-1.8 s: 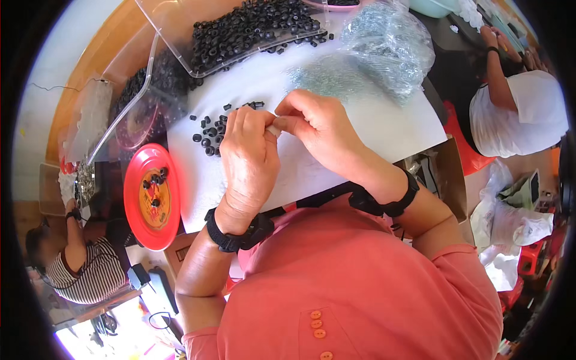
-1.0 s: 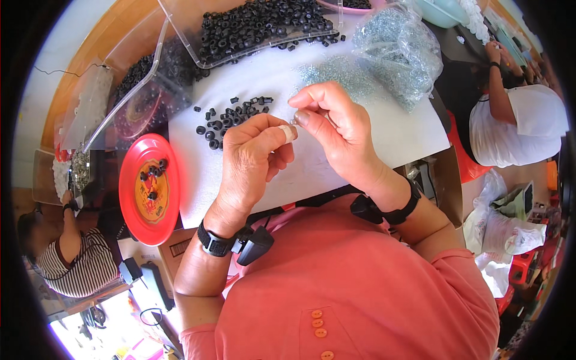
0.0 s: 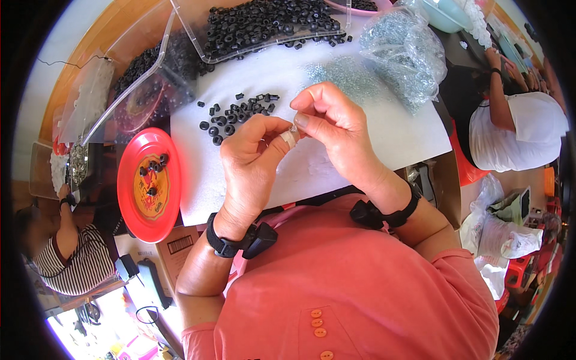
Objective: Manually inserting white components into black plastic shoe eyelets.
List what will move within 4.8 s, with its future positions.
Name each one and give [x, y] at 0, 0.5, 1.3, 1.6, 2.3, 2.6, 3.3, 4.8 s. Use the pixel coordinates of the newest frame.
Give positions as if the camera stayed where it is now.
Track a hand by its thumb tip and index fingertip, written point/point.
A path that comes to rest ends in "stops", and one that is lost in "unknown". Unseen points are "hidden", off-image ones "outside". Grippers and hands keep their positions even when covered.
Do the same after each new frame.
round black plastic cap: [218, 139] [218, 139] [218, 139] [218, 139] [218, 139] [216, 139] [244, 155] [242, 170]
tiny silver metal spring: [293, 128] [285, 126] [284, 138] [284, 143] [289, 136] [288, 138] [268, 149] [242, 168]
left hand: [291, 138]/[291, 125] [280, 126]/[279, 127] [260, 137]/[269, 143] [273, 141]/[281, 147] [212, 155]/[212, 153] [210, 151]/[213, 138] [241, 164]/[241, 151] [238, 175]/[241, 162]
right hand: [298, 117]/[299, 106] [291, 125]/[290, 116] [302, 126]/[301, 117] [289, 144]/[287, 138] [294, 137]/[297, 133] [294, 140]/[297, 136] [276, 150]/[276, 146] [275, 130]/[266, 128]

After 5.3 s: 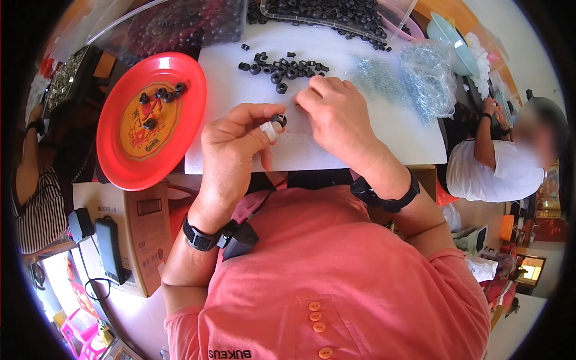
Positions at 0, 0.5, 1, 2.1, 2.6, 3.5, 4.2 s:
round black plastic cap: [279, 121] [296, 115] [312, 109] [313, 111] [313, 112] stops
small black plastic insert: [305, 105] [311, 104] [320, 98] [314, 107] [313, 110] [311, 108] [314, 112]
tiny silver metal spring: [281, 119] [293, 114] [307, 110] hidden hidden hidden hidden
left hand: [276, 126]/[279, 111] [284, 119]/[289, 105] [301, 114]/[308, 103] [302, 115]/[305, 106] [302, 116]/[306, 109] [303, 119]/[306, 114] [303, 120]/[306, 116]
right hand: [312, 110]/[307, 103] [315, 109]/[316, 103] [326, 101]/[325, 95] [322, 118]/[324, 108] [316, 116]/[324, 111] [319, 107]/[322, 108] [320, 120]/[330, 116]

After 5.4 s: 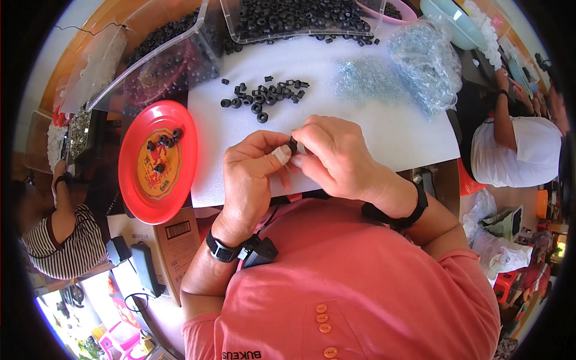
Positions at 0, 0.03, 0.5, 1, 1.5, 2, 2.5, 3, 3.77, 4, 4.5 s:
round black plastic cap: [292, 147] [292, 146] [293, 149] hidden hidden hidden [146, 169] stops
round black plastic cap: [262, 117] [262, 117] [262, 117] [262, 117] [262, 117] [262, 117] [262, 117] [262, 117] [269, 124] [295, 136] [281, 140]
tiny silver metal spring: hidden hidden hidden hidden hidden hidden hidden [316, 130] [312, 130] [300, 135] hidden
left hand: [287, 144]/[292, 139] [287, 143]/[292, 139] [290, 149]/[297, 152] [291, 155]/[298, 157] [231, 156]/[236, 152] [297, 138]/[304, 121] [333, 113]/[335, 106] [312, 127]/[314, 133] [263, 129]/[264, 118] [291, 146]/[294, 131] [279, 141]/[283, 132]
right hand: [301, 154]/[306, 145] [300, 155]/[305, 145] [294, 155]/[305, 144] [292, 163]/[303, 153] [283, 161]/[290, 145] [364, 107]/[365, 101] [366, 109]/[370, 106] [326, 129]/[323, 123] [316, 131]/[320, 125] [308, 137]/[315, 130] [300, 156]/[295, 139]

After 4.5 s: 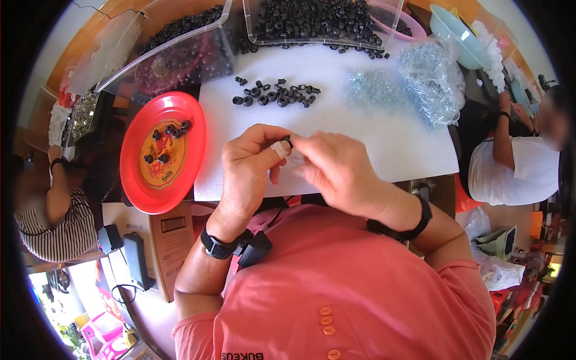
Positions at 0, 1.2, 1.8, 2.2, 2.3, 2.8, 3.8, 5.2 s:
round black plastic cap: [287, 142] [294, 130] [276, 134] [278, 136] [278, 135] [276, 138] [273, 138] [291, 146]
small black plastic insert: hidden hidden [323, 128] [316, 127] [315, 126] [314, 133] [312, 146] [293, 141]
left hand: [286, 143]/[290, 135] [290, 134]/[292, 125] [272, 138]/[276, 125] [276, 141]/[279, 129] [276, 140]/[279, 128] [273, 143]/[277, 127] [270, 143]/[275, 130] [291, 148]/[293, 140]
right hand: [305, 159]/[302, 142] [315, 113]/[317, 109] [333, 137]/[331, 134] [330, 134]/[328, 131] [328, 132]/[325, 129] [326, 133]/[323, 128] [323, 149]/[317, 147] [298, 139]/[300, 138]

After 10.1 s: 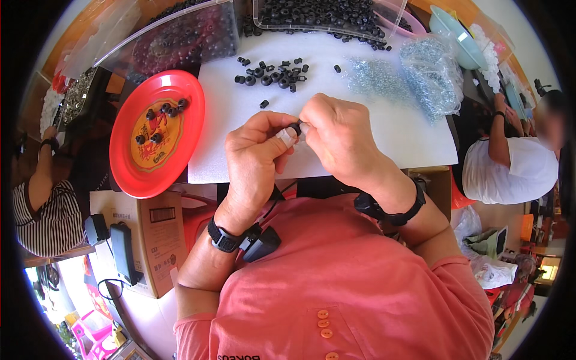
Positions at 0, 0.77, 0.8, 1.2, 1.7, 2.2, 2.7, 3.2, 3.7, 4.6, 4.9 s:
round black plastic cap: [294, 129] [305, 128] [306, 129] [306, 137] [300, 136] hidden hidden hidden [207, 113] [180, 93] [180, 93]
left hand: [293, 129]/[294, 123] [291, 125]/[298, 125] [293, 127]/[300, 128] [292, 133]/[299, 138] [278, 147]/[289, 129] [284, 146]/[300, 130] [286, 131]/[297, 125] [292, 135]/[299, 130] [208, 123]/[203, 113] [319, 143]/[337, 121] [273, 125]/[279, 107]
right hand: [302, 127]/[313, 122] [297, 131]/[310, 121] [299, 132]/[312, 121] [293, 141]/[308, 128] [300, 137]/[302, 124] [305, 126]/[306, 122] [306, 126]/[308, 120] [310, 128]/[312, 125] [327, 130]/[334, 128] [395, 107]/[400, 111] [377, 114]/[385, 116]

